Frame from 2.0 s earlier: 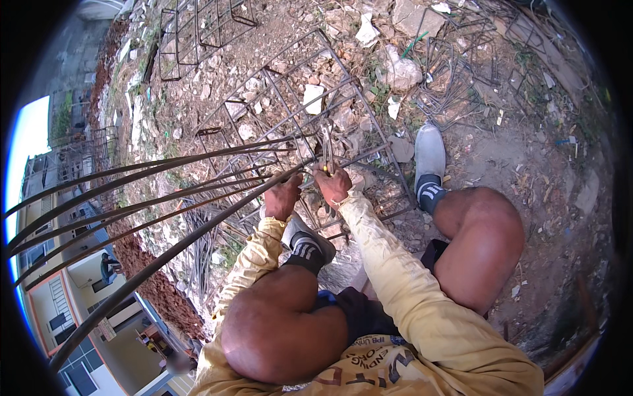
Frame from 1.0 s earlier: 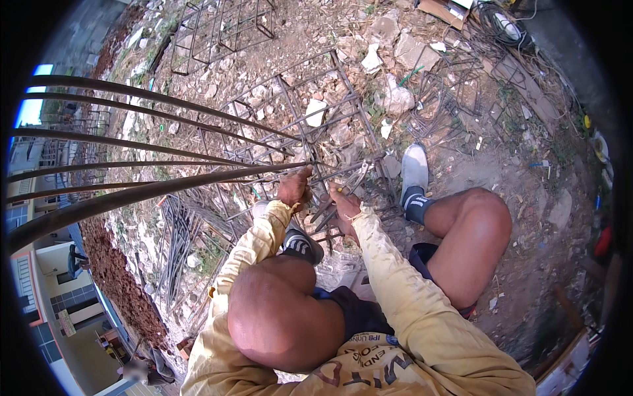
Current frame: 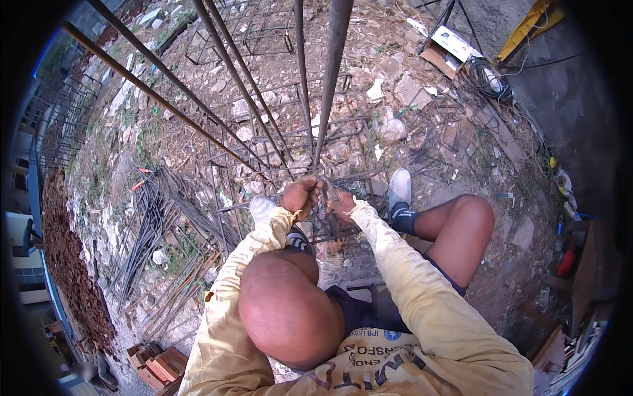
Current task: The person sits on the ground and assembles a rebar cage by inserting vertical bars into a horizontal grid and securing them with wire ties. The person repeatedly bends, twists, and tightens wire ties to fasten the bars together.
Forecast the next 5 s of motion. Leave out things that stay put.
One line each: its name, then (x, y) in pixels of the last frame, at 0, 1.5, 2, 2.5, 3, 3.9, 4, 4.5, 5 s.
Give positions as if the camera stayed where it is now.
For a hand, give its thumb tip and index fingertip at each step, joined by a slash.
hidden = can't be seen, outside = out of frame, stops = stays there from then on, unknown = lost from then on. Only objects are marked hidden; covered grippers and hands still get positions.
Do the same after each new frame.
steel tie-wire pincers: (332, 196) (364, 192) (370, 179) (363, 198) (365, 204) (361, 199) (362, 203) (347, 200) (348, 193)
left hand: (315, 178)/(319, 179) (256, 131)/(266, 134) (265, 141)/(268, 134) (257, 134)/(268, 135) (260, 136)/(269, 136) (258, 136)/(267, 137) (257, 135)/(266, 137) (256, 137)/(262, 138) (303, 192)/(309, 201)
right hand: (329, 200)/(327, 186) (360, 192)/(371, 191) (364, 177)/(382, 176) (355, 206)/(365, 202) (365, 193)/(366, 204) (362, 195)/(368, 202) (366, 188)/(359, 210) (355, 198)/(349, 215) (351, 203)/(359, 214)

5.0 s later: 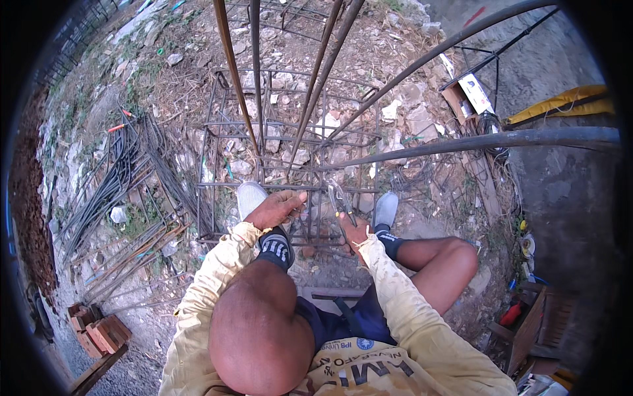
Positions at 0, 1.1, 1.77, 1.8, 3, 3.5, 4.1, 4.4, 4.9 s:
steel tie-wire pincers: (341, 205) (338, 212) (345, 225) (344, 225) (345, 155) (349, 161) (335, 186) (361, 186) (331, 186)
left hand: (303, 194)/(302, 203) (329, 183)/(321, 196) (347, 195)/(346, 203) (346, 199)/(344, 206) (265, 112)/(268, 116) (275, 115)/(280, 120) (272, 116)/(278, 124) (270, 119)/(275, 124) (265, 128)/(268, 127)
right hand: (343, 216)/(346, 228) (334, 220)/(325, 218) (341, 234)/(344, 225) (342, 234)/(345, 226) (353, 141)/(347, 145) (351, 149)/(348, 154) (342, 177)/(343, 183) (358, 169)/(353, 174) (340, 177)/(344, 180)

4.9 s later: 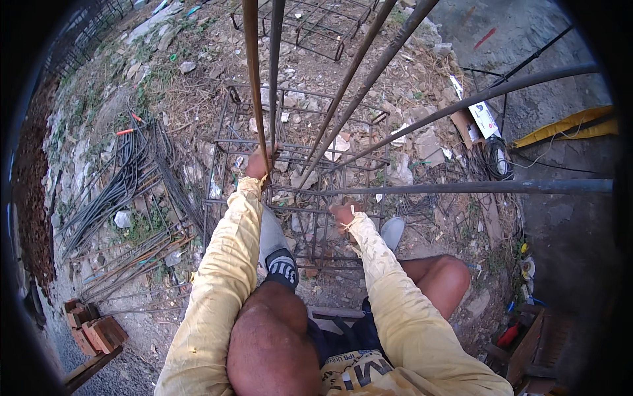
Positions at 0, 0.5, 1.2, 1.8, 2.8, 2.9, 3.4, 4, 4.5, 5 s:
steel tie-wire pincers: (335, 210) (357, 208) (347, 211) (357, 213) (345, 170) (348, 172) (348, 169) (347, 169) (331, 161) (327, 160)
left hand: (272, 148)/(276, 147) (274, 152)/(275, 150) (284, 150)/(286, 147) (271, 181)/(274, 151) (275, 172)/(277, 151) (276, 170)/(278, 154) (269, 144)/(280, 148) stops
right hand: (345, 201)/(349, 204) (351, 198)/(353, 202) (337, 209)/(343, 215) (347, 209)/(348, 212) (336, 145)/(334, 152) (340, 146)/(337, 153) (337, 149)/(337, 154) (334, 151)/(334, 156) (323, 146)/(324, 154) (325, 138)/(326, 148)

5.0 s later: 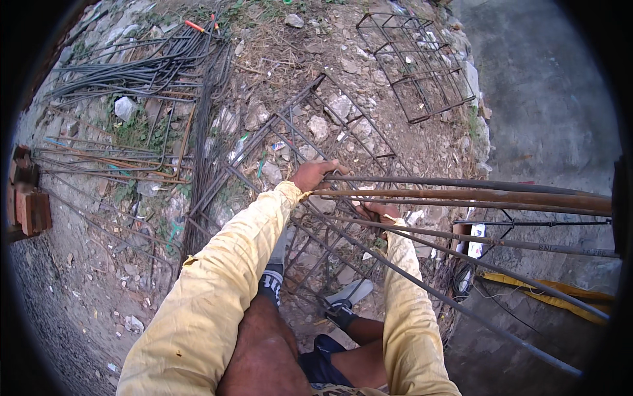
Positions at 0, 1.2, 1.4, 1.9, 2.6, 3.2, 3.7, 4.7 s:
steel tie-wire pincers: (366, 210) (411, 236) (401, 271) (369, 378) outside (304, 377) (338, 379) (331, 262)
left hand: (335, 160)/(343, 171) (315, 180)/(334, 160) (309, 163)/(304, 161) outside/(379, 373) outside (306, 378)/(307, 363) outside/(299, 377) (276, 223)/(273, 209)
right hand: (378, 192)/(372, 199) (408, 234)/(397, 245) (393, 267)/(383, 271) (341, 388)/(330, 372) outside (296, 394)/(287, 369) outside/(304, 376) (309, 268)/(313, 271)

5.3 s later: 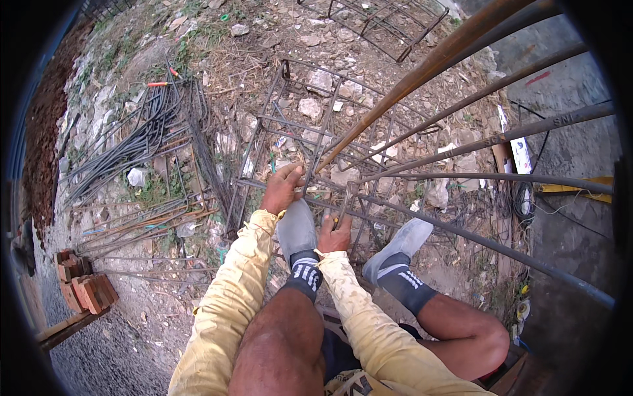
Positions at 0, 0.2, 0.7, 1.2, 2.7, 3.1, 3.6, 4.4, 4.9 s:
steel tie-wire pincers: (345, 206) (349, 218) (385, 254) (431, 234) (494, 229) (534, 185) (574, 109) (532, 116) (485, 252)
rebar cage with vertical bars: (338, 170) (338, 170) (338, 170) (338, 170) (348, 164) (338, 158) (335, 138) (366, 180) (361, 182)
left hand: (298, 170)/(302, 167) (288, 182)/(290, 175) (209, 269)/(204, 258) outside/(104, 369) (319, 203)/(313, 213) (327, 200)/(325, 207) (385, 193)/(383, 195) (264, 201)/(253, 199) (270, 185)/(247, 179)
right hand: (329, 219)/(336, 219) (339, 231)/(345, 233) (371, 258)/(375, 259) (428, 223)/(413, 220) (533, 198)/(522, 195) (575, 140)/(564, 137) unknown

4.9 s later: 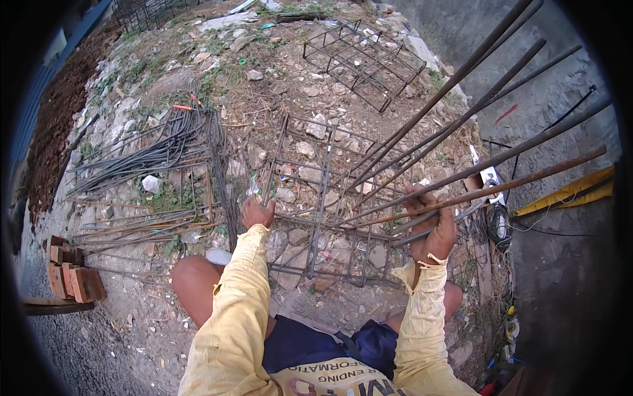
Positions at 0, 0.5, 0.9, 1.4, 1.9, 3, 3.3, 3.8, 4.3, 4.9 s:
steel tie-wire pincers: (440, 222) (442, 205) (467, 161) (463, 157) (465, 165) (434, 251) (435, 243) (423, 242) (382, 235) (372, 207)
rebar cage with vertical bars: (346, 203) (340, 196) (344, 196) (334, 186) (340, 205) (348, 196) stops
left hand: (272, 202)/(253, 196) (278, 180)/(270, 189) (275, 182)/(271, 194) (316, 242)/(316, 248) (328, 273)/(321, 277) (390, 218)/(364, 198) (415, 187)/(397, 159) (399, 189)/(392, 196) (395, 194)/(392, 189) (347, 213)/(338, 198)
right hand: (450, 202)/(431, 192) (468, 183)/(456, 181) (488, 122)/(474, 123) (464, 122)/(449, 128) (462, 149)/(449, 149) (438, 236)/(434, 242) (437, 240)/(433, 244) (417, 235)/(413, 239) (371, 238)/(371, 241) (373, 217)/(375, 212)

